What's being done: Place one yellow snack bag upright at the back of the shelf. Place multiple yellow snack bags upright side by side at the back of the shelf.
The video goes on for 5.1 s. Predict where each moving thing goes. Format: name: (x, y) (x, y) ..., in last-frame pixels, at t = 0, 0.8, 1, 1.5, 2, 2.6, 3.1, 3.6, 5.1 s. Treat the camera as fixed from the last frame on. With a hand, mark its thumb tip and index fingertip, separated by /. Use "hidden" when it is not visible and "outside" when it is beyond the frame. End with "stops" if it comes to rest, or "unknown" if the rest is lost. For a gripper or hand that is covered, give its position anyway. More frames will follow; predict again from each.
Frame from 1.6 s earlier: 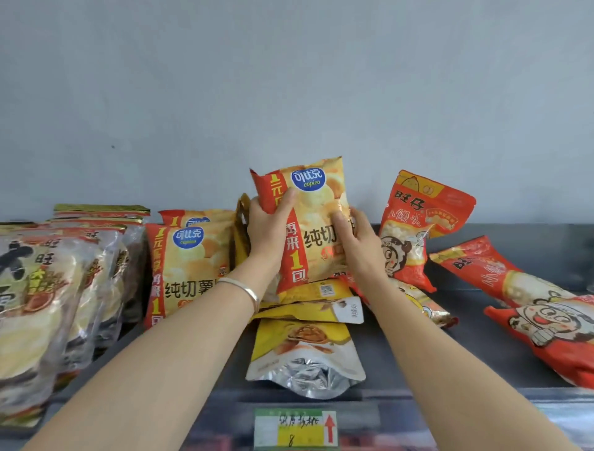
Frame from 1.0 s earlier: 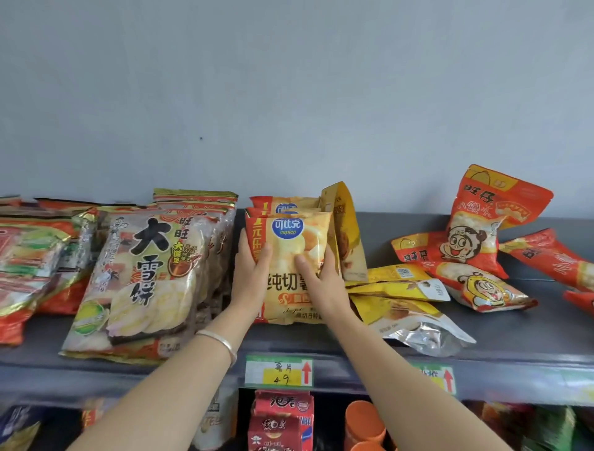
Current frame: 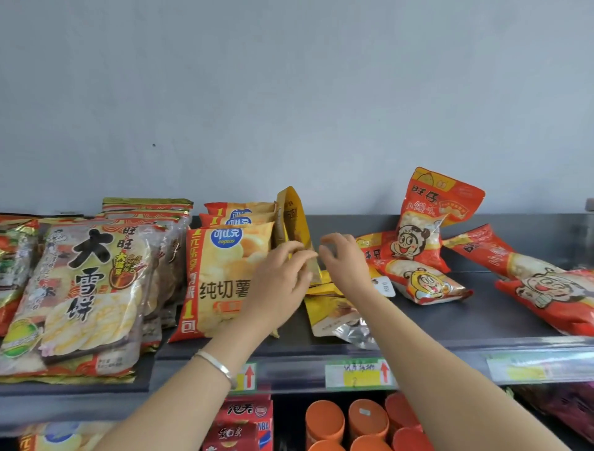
yellow walnut pouch: (297, 228) (302, 239) (302, 234) (328, 225) (354, 225) (340, 229) (330, 236) (327, 231) (336, 236)
yellow walnut pouch: hidden (279, 228) (288, 227) (313, 226) (337, 224) (290, 225) (295, 212) hidden hidden
left hand: (308, 269)/(313, 254) (312, 251)/(294, 245) (293, 246)/(293, 248) (311, 234)/(309, 231) (333, 226)/(328, 226) (289, 244)/(297, 244) (311, 230)/(305, 227) (300, 231)/(303, 230) (326, 261)/(311, 245)
right hand: (321, 246)/(319, 240) (325, 265)/(318, 249) (329, 252)/(326, 242) (339, 248)/(346, 234) (332, 240)/(338, 222) (358, 221)/(353, 224) (341, 230)/(340, 233) (341, 230)/(338, 239) (351, 255)/(343, 246)

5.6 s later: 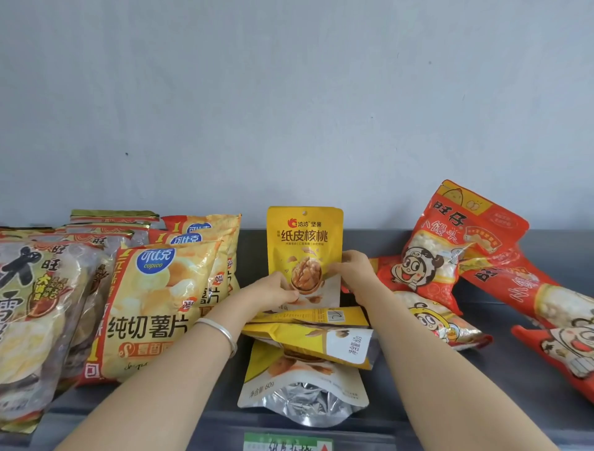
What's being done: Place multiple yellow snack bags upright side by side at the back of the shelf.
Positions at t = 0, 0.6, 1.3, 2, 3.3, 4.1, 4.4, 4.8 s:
yellow walnut pouch: (316, 316) (321, 320) (321, 321) (324, 307) (321, 238) (343, 257) (346, 256) (349, 271)
yellow herbal walnut pouch: (314, 341) (320, 346) (324, 352) (314, 324) (272, 285) (299, 270) (306, 271) (309, 272)
left hand: (299, 291)/(289, 287) (302, 308)/(301, 306) (286, 334)/(281, 321) (293, 282)/(281, 294) (249, 242)/(250, 235) (261, 225)/(274, 238) (271, 231)/(278, 247) (271, 232)/(281, 247)
right hand: (326, 270)/(328, 265) (302, 316)/(310, 305) (323, 319)/(321, 314) (303, 283)/(319, 298) (339, 253)/(335, 258) (338, 290)/(327, 282) (348, 261)/(344, 269) (334, 265)/(338, 268)

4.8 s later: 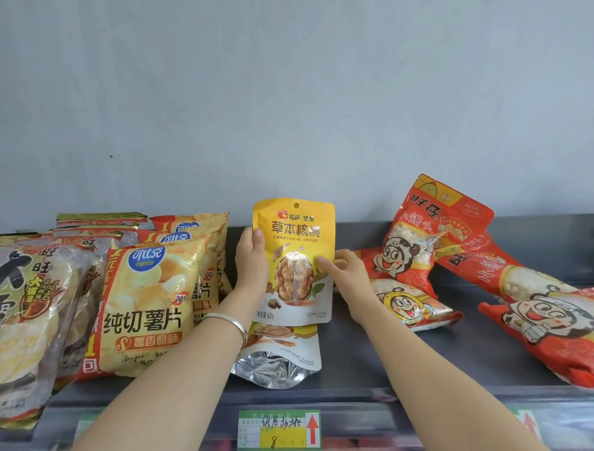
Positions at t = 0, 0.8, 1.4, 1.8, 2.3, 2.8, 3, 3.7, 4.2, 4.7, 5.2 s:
yellow walnut pouch: (332, 260) (340, 251) (328, 247) (325, 249) (320, 253) hidden hidden hidden hidden hidden hidden
yellow herbal walnut pouch: (294, 262) (302, 263) (296, 262) (297, 263) (289, 267) (307, 210) (324, 264) (331, 260) stops
yellow walnut pouch: (278, 354) (278, 354) (303, 352) (324, 355) (327, 356) (299, 306) (288, 289) (287, 282) stops
left hand: (257, 227)/(268, 241) (260, 310)/(249, 296) (257, 317)/(236, 306) (259, 312)/(263, 309) (244, 285)/(249, 293) (239, 252)/(210, 206) (238, 243)/(227, 222) (239, 282)/(249, 279) (236, 288)/(248, 289) (231, 283)/(224, 279) (305, 283)/(298, 270)
right hand: (318, 256)/(323, 259) (322, 267)/(323, 273) (298, 287)/(302, 286) (299, 284)/(303, 284) (300, 290)/(299, 284) (313, 287)/(308, 287) (315, 294)/(308, 293) (321, 289)/(324, 292) (329, 285)/(322, 282) (333, 281)/(327, 271) (367, 270)/(355, 257)

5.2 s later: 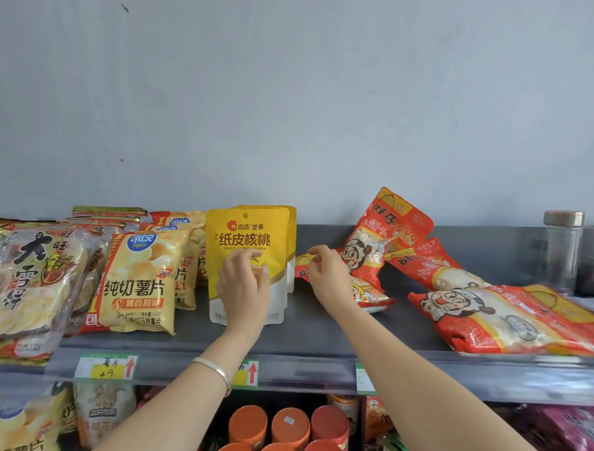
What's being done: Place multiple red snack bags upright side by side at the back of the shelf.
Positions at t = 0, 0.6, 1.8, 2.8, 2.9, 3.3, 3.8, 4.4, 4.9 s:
red snack bag with panda cartoon: (381, 234) (382, 234) (378, 223) (396, 220) (389, 217) (356, 247) (358, 246) (348, 241) (348, 246)
red snack bag with bee cartoon: (362, 290) (362, 290) (342, 288) (339, 237) (336, 236) (324, 217) stops
left hand: (261, 266)/(257, 255) (354, 260)/(346, 246) (349, 282)/(316, 261) (331, 253)/(330, 232) (326, 251)/(330, 241) (350, 248)/(332, 238) (372, 262)/(328, 226) (356, 255)/(325, 222) (351, 250)/(326, 224)
right hand: (316, 260)/(309, 250) (371, 255)/(381, 247) (350, 249)/(383, 242) (384, 226)/(402, 234) (380, 229)/(388, 231) (358, 234)/(370, 245) (387, 236)/(374, 239) (377, 229)/(368, 236) (379, 234)/(364, 243)

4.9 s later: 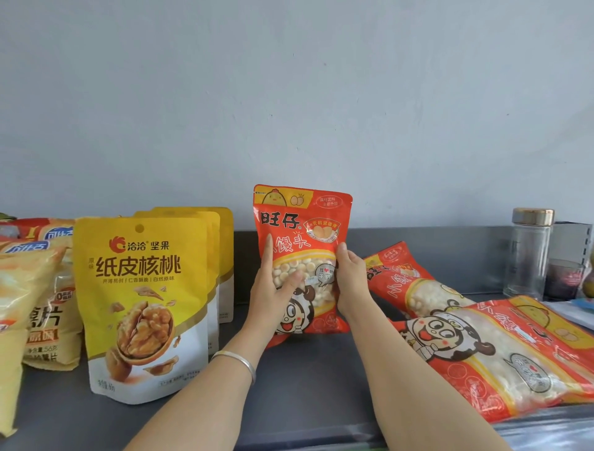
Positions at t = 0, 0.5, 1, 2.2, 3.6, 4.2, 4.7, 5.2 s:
red snack bag with panda cartoon: (300, 260) (280, 260) (291, 256) (295, 268) (286, 215) stops
red snack bag with bee cartoon: (416, 284) (416, 284) (416, 284) (416, 284) (415, 254) (360, 242) (306, 281) (295, 278)
left hand: (303, 266)/(271, 233) (287, 262)/(250, 235) (297, 263)/(265, 232) (283, 272)/(261, 251) (409, 252)/(385, 238) (330, 214)/(312, 200) (303, 315)/(272, 298) (300, 353)/(266, 311)
right hand: (338, 242)/(320, 254) (314, 259)/(305, 263) (336, 265)/(330, 275) (334, 263)/(332, 266) (429, 249)/(432, 234) (352, 259)/(362, 240) (303, 293)/(326, 270) (286, 324)/(324, 287)

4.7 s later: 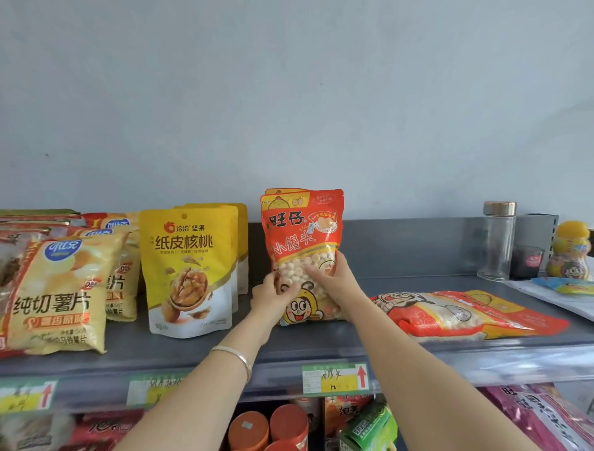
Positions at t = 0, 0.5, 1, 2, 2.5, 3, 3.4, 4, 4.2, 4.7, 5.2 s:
red snack bag with bee cartoon: (303, 256) (296, 255) (296, 271) (301, 281) (301, 281) (301, 281) (286, 275) (271, 248) (266, 241) hidden hidden
red snack bag with panda cartoon: (459, 314) (459, 314) (459, 314) (457, 316) (432, 301) (393, 252) (344, 255) (318, 261) (310, 261) (304, 263) (301, 268)
left hand: (302, 282)/(278, 273) (299, 312)/(274, 282) (300, 298)/(284, 261) (406, 295)/(367, 286) (422, 299)/(365, 267) (379, 255)/(320, 228) (283, 294)/(289, 285) (289, 287)/(285, 259) (280, 274)/(286, 263) (290, 274)/(274, 262) (290, 284)/(281, 238)
right hand: (301, 265)/(320, 251) (288, 288)/(319, 265) (306, 282)/(328, 259) (412, 292)/(428, 301) (440, 286)/(443, 280) (375, 259)/(371, 260) (339, 283)/(342, 265) (323, 293)/(325, 270) (313, 292)/(316, 270) (333, 247)/(319, 255) (321, 250)/(317, 266)

